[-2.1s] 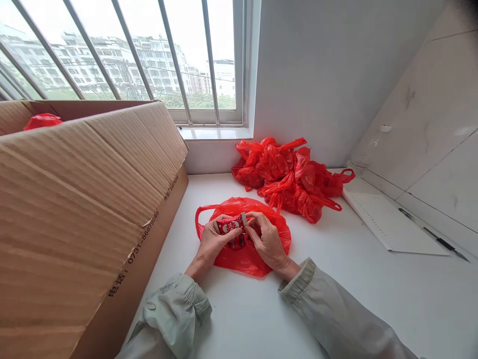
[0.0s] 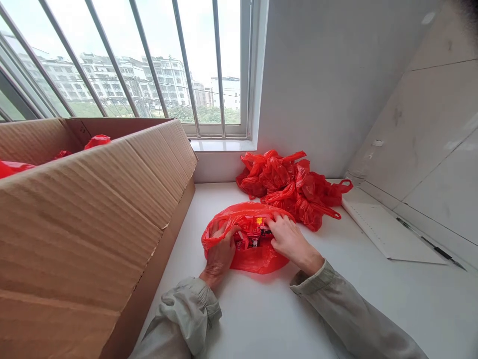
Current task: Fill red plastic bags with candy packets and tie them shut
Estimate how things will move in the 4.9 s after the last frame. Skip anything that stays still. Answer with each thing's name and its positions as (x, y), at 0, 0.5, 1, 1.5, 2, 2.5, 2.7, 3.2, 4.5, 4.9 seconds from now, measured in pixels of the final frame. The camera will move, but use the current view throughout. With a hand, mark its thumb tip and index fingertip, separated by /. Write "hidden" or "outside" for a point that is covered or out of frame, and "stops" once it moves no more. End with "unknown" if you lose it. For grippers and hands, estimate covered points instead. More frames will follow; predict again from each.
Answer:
left hand: (229, 236)/(242, 230) (233, 236)/(235, 224) (245, 231)/(240, 222) (240, 224)/(238, 225) (241, 225)/(240, 225) (236, 223)/(232, 225) (235, 222)/(232, 223) stops
right hand: (278, 236)/(266, 228) (244, 230)/(239, 223) (253, 224)/(241, 221) (249, 227)/(242, 228) (242, 225)/(243, 225) (240, 225)/(245, 225) (238, 224)/(244, 225) (238, 223)/(245, 225) (242, 223)/(242, 224) (241, 219)/(241, 221)

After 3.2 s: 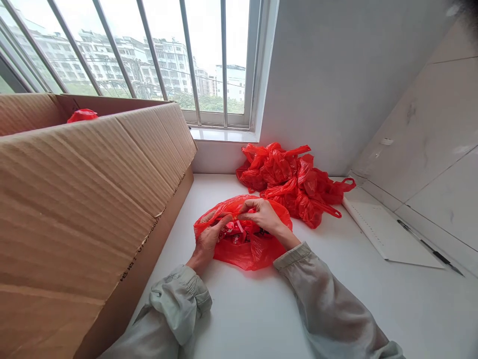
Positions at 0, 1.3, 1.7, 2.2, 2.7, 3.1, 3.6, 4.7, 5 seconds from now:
left hand: (233, 216)/(229, 216) (236, 217)/(232, 217) (236, 215)/(231, 214) (244, 230)/(238, 226) (240, 223)/(232, 226) (239, 222)/(233, 225) (238, 225)/(235, 226) (239, 220)/(234, 224) (239, 220)/(236, 219)
right hand: (234, 215)/(242, 217) (238, 215)/(239, 217) (238, 211)/(238, 214) (249, 206)/(246, 209) (247, 219)/(243, 217) (241, 221)/(244, 218) (248, 213)/(248, 218) (240, 218)/(248, 224) (238, 223)/(240, 223)

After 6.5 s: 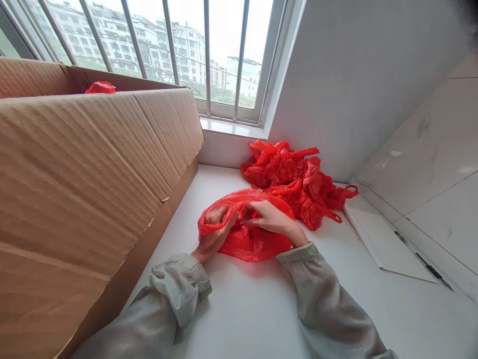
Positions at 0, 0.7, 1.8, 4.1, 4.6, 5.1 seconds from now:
left hand: (238, 211)/(229, 225) (238, 210)/(232, 223) (245, 222)/(249, 225) (244, 213)/(236, 226) (247, 215)/(241, 224) (247, 217)/(240, 224)
right hand: (246, 224)/(244, 222) (244, 211)/(243, 212) (259, 226)/(260, 225) (257, 217)/(258, 223) (260, 217)/(258, 222) (261, 215)/(258, 220)

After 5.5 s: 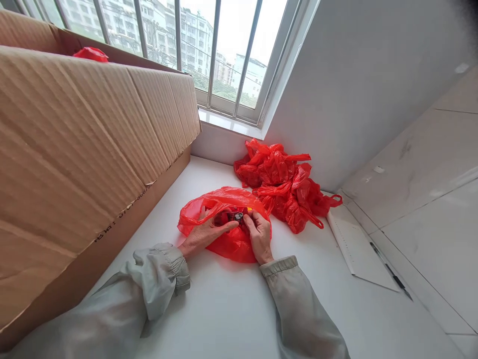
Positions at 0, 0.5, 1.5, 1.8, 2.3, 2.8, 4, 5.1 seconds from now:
red plastic bag with candy: (226, 225) (227, 225) (228, 226) (230, 228) (233, 228) (236, 229) stops
small black candy packet: (236, 216) (235, 218) (237, 220) (240, 224) (246, 222) (241, 224) (226, 233) (226, 233)
red and yellow snack packet: (249, 211) (249, 211) hidden hidden (249, 211) (245, 214) (237, 215) (236, 220)
left hand: (240, 220)/(233, 219) (238, 224)/(234, 216) (233, 215)/(227, 219) (232, 222)/(226, 227) (221, 217)/(224, 223) (236, 226)/(241, 211) (236, 218)/(231, 205) unknown
right hand: (246, 215)/(245, 223) (246, 214)/(244, 222) (244, 215)/(240, 218) (241, 229)/(247, 222) (254, 226)/(256, 223) (247, 227)/(242, 211) (243, 216)/(241, 211) (244, 214)/(246, 216)

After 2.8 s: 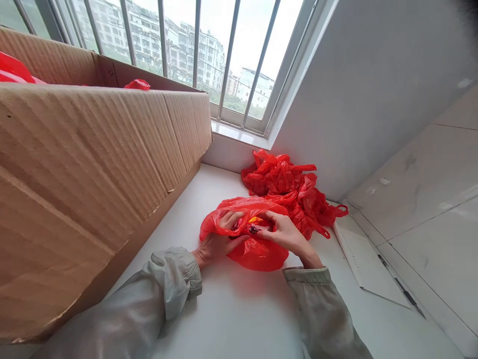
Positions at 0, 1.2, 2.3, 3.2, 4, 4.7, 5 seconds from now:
small black candy packet: (253, 229) (243, 235) stops
red and yellow snack packet: (255, 220) (247, 220) (247, 226) (248, 217) stops
left hand: (246, 232)/(250, 217) (246, 223)/(241, 211) unknown
right hand: (257, 233)/(251, 217) (253, 222)/(251, 217) (254, 220)/(255, 222) (257, 226)/(253, 217) (259, 232)/(254, 224) (254, 236)/(247, 223) (253, 228)/(248, 220)

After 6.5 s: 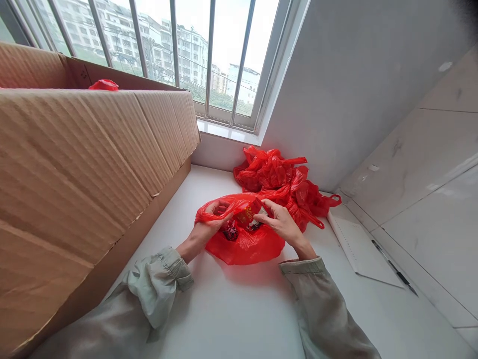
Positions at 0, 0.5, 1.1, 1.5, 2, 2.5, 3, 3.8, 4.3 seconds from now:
red plastic bag with candy: (242, 231) (240, 227) (243, 223) (242, 227) (245, 225) (244, 226) (242, 226) (256, 216) (261, 202)
red and yellow snack packet: (247, 214) (247, 217) (244, 225) (249, 228) (249, 228) (249, 228) (249, 228) (249, 228) hidden
left hand: (239, 210)/(231, 207) (233, 195)/(237, 205) (234, 196)/(244, 194) (234, 209)/(241, 213) (208, 223)/(220, 214) (217, 211)/(227, 187) (251, 252)/(253, 253) (227, 217)/(232, 188) unknown
right hand: (253, 215)/(251, 209) (257, 218)/(259, 218) (257, 221)/(257, 213) (250, 251)/(259, 252) (280, 246)/(258, 252) (263, 233)/(260, 239) (275, 243)/(267, 246) (297, 212)/(305, 211) (335, 181)/(331, 173)

